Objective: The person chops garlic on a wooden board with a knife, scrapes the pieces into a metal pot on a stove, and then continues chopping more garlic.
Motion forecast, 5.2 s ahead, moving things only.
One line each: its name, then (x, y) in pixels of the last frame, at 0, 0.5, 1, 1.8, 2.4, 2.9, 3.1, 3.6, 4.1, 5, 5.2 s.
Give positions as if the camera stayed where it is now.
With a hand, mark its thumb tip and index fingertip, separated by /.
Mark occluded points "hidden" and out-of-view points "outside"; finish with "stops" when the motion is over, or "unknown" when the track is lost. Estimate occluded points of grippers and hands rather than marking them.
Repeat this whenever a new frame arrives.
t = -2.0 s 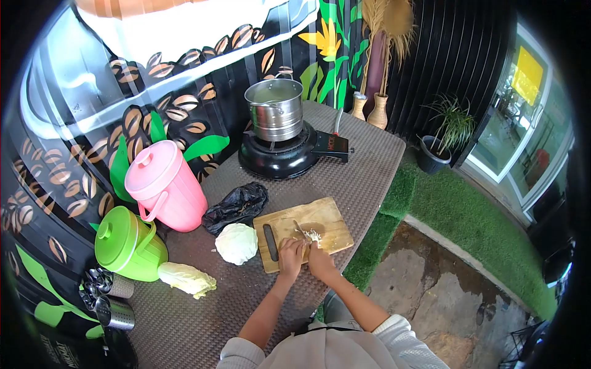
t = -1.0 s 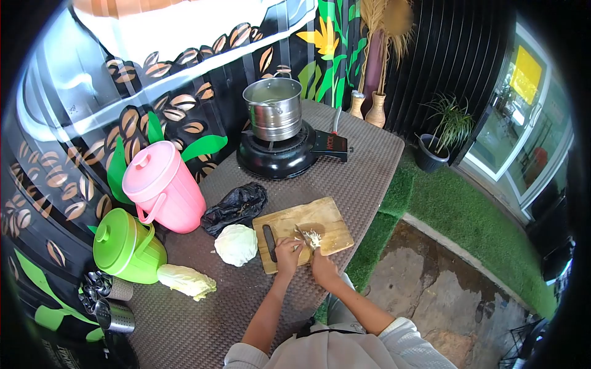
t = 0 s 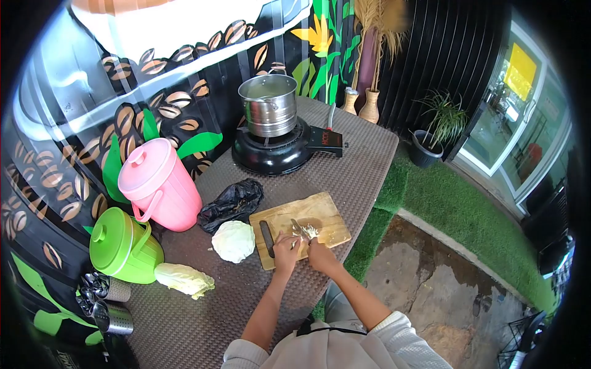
kitchen knife: (303, 233) (304, 237) (311, 243) (313, 240) (310, 241) (305, 238) (305, 237) (304, 234) (303, 238) (300, 234) (299, 236)

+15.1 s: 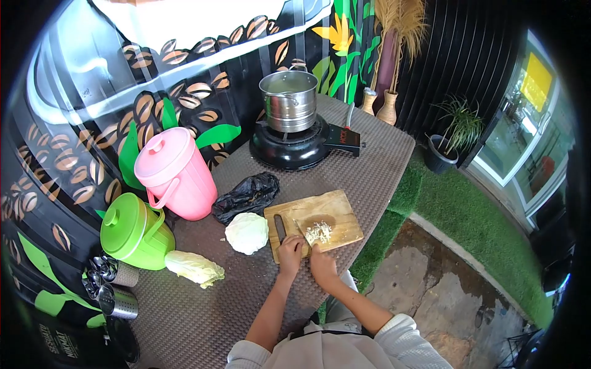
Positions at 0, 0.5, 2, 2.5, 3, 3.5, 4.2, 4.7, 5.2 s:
kitchen knife: (305, 237) (304, 236) (340, 229) (339, 226) (348, 233) (343, 232) (343, 229) (338, 228) (337, 222)
left hand: (301, 242)/(302, 241) (301, 242)/(302, 240) (313, 243)/(309, 234) (306, 236)/(315, 226) (315, 239)/(327, 224) (320, 246)/(326, 228) (326, 232)/(319, 223) stops
right hand: (313, 255)/(317, 252) (310, 256)/(315, 253) (344, 243)/(348, 244) (343, 243)/(348, 244) (352, 249)/(356, 245) (348, 247)/(351, 248) (347, 245)/(349, 245) (342, 245)/(349, 242) (343, 236)/(347, 234)

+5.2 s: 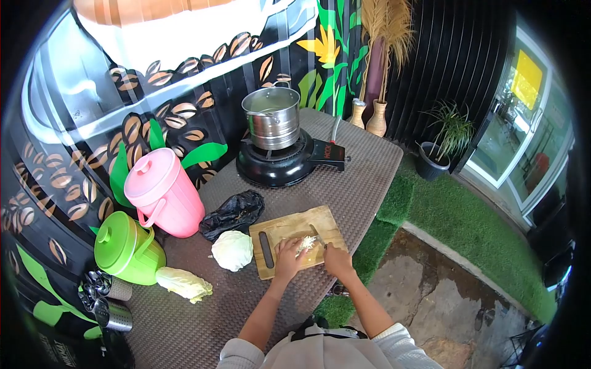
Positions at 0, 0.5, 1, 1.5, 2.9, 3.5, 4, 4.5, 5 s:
kitchen knife: (319, 239) (320, 243) (315, 242) (313, 237) (311, 243) (308, 246) (307, 247) (307, 246) (312, 240)
right hand: (326, 252)/(330, 250) (324, 256)/(331, 257) (321, 259)/(327, 259) (321, 255)/(326, 253) (317, 257)/(323, 256) (316, 261)/(323, 261) (314, 261)/(321, 260) (314, 263)/(321, 263) (319, 252)/(325, 252)

